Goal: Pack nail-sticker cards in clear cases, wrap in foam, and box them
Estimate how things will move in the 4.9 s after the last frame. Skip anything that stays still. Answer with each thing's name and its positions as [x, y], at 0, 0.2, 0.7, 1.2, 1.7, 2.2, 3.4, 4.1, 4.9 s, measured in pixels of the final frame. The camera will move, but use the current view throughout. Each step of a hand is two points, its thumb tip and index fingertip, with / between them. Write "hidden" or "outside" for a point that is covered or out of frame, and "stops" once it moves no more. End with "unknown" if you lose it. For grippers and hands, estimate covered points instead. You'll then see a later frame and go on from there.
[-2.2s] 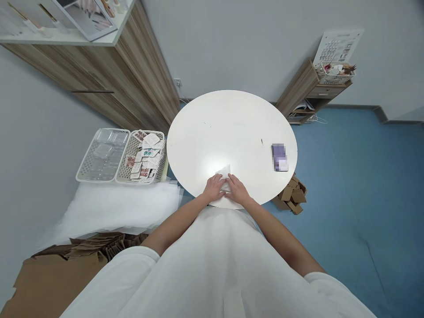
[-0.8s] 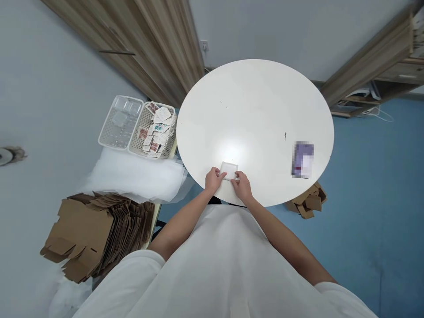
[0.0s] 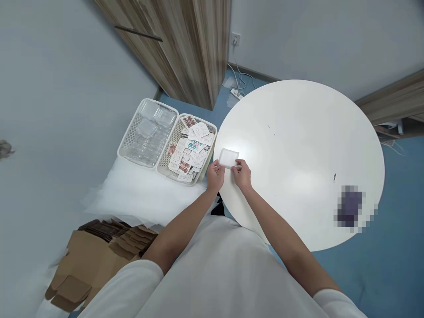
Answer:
brown cardboard mailer box: [85, 265] [85, 265] [85, 265] [85, 265] [85, 265] [85, 265] [111, 259] [108, 263] [102, 276]
left hand: [223, 167]/[218, 161] [222, 165]/[216, 157] [222, 167]/[218, 158] [224, 172]/[216, 161] [232, 200]/[226, 190] [203, 244]/[197, 230] [133, 307]/[122, 289] [116, 311]/[127, 299] outside
right hand: [234, 167]/[235, 162] [232, 163]/[233, 158] [231, 164]/[235, 158] [239, 177]/[243, 167] [250, 200]/[249, 193] [224, 224]/[220, 216] [121, 273]/[117, 255] [127, 317]/[137, 295] [109, 299]/[100, 276]

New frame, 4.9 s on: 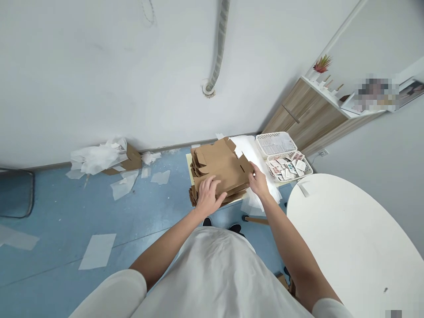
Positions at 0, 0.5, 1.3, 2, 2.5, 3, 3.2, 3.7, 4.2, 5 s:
brown cardboard mailer box: [221, 166] [232, 153] [313, 222] [319, 247] [323, 249] [322, 248] [318, 246] [316, 243] [316, 244] [312, 241]
left hand: [223, 193]/[221, 183] [210, 178]/[194, 163] [300, 218]/[301, 214] [314, 234]/[315, 226] [315, 243]/[322, 238] [308, 244]/[312, 249] [309, 246]/[313, 250] [310, 249]/[333, 243] [311, 251]/[333, 247] [308, 232]/[305, 226]
right hand: [250, 173]/[250, 163] [270, 171]/[271, 159] [358, 271]/[341, 266] [353, 300]/[345, 292] [344, 293]/[354, 300] [367, 274]/[364, 276] [360, 270]/[354, 267] [358, 273]/[350, 271] [322, 271]/[342, 258] [318, 267]/[337, 255]

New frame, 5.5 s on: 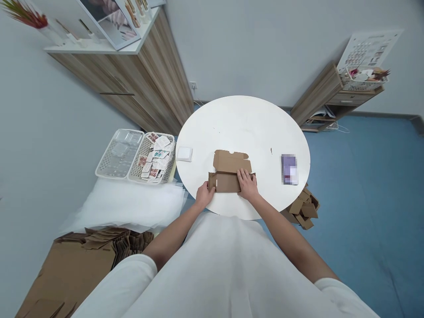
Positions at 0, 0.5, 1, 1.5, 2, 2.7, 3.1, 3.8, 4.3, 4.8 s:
brown cardboard mailer box: [231, 172] [230, 172] [229, 174] [230, 173] [233, 173] [237, 174] [238, 173] [244, 169] [247, 166] [247, 166]
left hand: [215, 189]/[213, 185] [216, 184]/[215, 184] [213, 187]/[213, 185] [221, 197]/[215, 171] [225, 196]/[221, 171] [230, 198]/[226, 173] [231, 197]/[227, 173] [237, 193]/[229, 178] [239, 195]/[227, 179] [194, 173]/[188, 167]
right hand: [239, 193]/[237, 172] [236, 196]/[235, 172] [237, 199]/[234, 174] [238, 198]/[235, 173] [253, 187]/[263, 178] [251, 188]/[252, 184] [251, 187]/[252, 184] [253, 189]/[258, 182] [259, 191]/[266, 182] [216, 177]/[217, 171]

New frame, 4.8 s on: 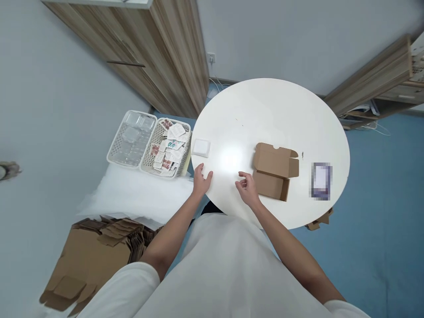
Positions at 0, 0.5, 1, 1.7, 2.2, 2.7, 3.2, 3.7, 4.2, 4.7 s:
foam-wrapped clear case: [201, 148] [200, 148] [210, 155] [284, 185] [286, 192] [276, 204] stops
brown cardboard mailer box: [274, 172] [274, 172] [274, 172] [274, 172] [274, 172] [270, 173] [260, 170] [264, 173] [260, 184] [262, 184]
left hand: [211, 173]/[204, 164] [198, 154]/[197, 146] [208, 162]/[207, 157] [262, 184]/[263, 178] [259, 191]/[261, 186] [256, 188]/[252, 180] [238, 159]/[237, 160] [238, 156]/[247, 157] [246, 170]/[251, 168] [248, 174]/[253, 174]
right hand: [237, 183]/[238, 174] [207, 154]/[212, 151] [219, 162]/[223, 162] [276, 191]/[276, 186] [270, 196]/[268, 190] [280, 197]/[279, 189] [290, 173]/[283, 169] [305, 173]/[284, 164] [286, 184]/[279, 176] [284, 184]/[281, 175]

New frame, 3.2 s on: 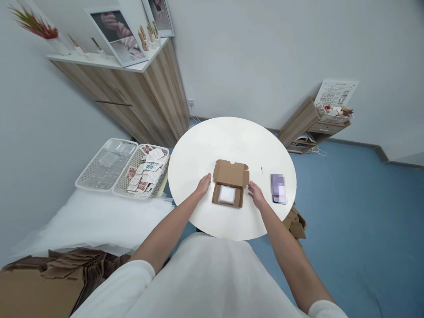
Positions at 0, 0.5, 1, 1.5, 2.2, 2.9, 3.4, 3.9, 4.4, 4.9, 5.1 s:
brown cardboard mailer box: [230, 184] [232, 184] [230, 195] [232, 195] stops
left hand: [210, 174]/[211, 177] [209, 171]/[218, 173] [215, 181]/[221, 181] [216, 184]/[222, 186] [218, 201]/[216, 194] [217, 210]/[219, 193] [220, 193]/[217, 195] [220, 194]/[220, 187] [220, 192]/[221, 190] [219, 198]/[221, 191] [221, 198]/[220, 192]
right hand: [252, 182]/[249, 182] [260, 179]/[246, 175] [249, 190]/[244, 186] [248, 191]/[246, 185] [243, 204]/[246, 196] [243, 211]/[244, 196] [247, 191]/[244, 199] [247, 191]/[248, 201] [246, 194]/[243, 190] [247, 200]/[244, 194] [248, 198]/[247, 193]

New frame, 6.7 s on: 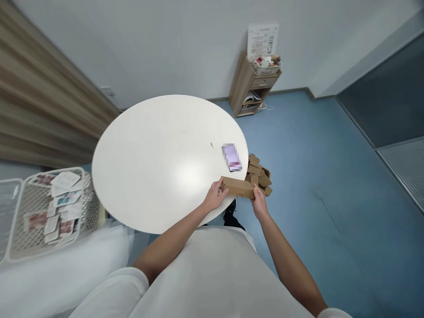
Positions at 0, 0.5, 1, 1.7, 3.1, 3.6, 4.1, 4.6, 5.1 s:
brown cardboard mailer box: [238, 188] [278, 179] [286, 170] hidden hidden hidden hidden hidden hidden
teal nail-sticker card: [64, 200] [64, 200] [64, 200] [64, 200] [64, 200] [64, 200] [67, 202] [63, 214] [54, 221]
left hand: [227, 191]/[223, 178] [271, 185]/[268, 172] [279, 177]/[272, 165] [217, 192]/[214, 183] [65, 251]/[59, 245] unknown
right hand: [255, 189]/[254, 184] [287, 189]/[289, 183] [292, 181]/[297, 177] [252, 170]/[252, 167] [87, 223]/[88, 217] [61, 218]/[61, 205] [57, 211]/[65, 196] [51, 224]/[68, 203] [48, 229]/[60, 214]

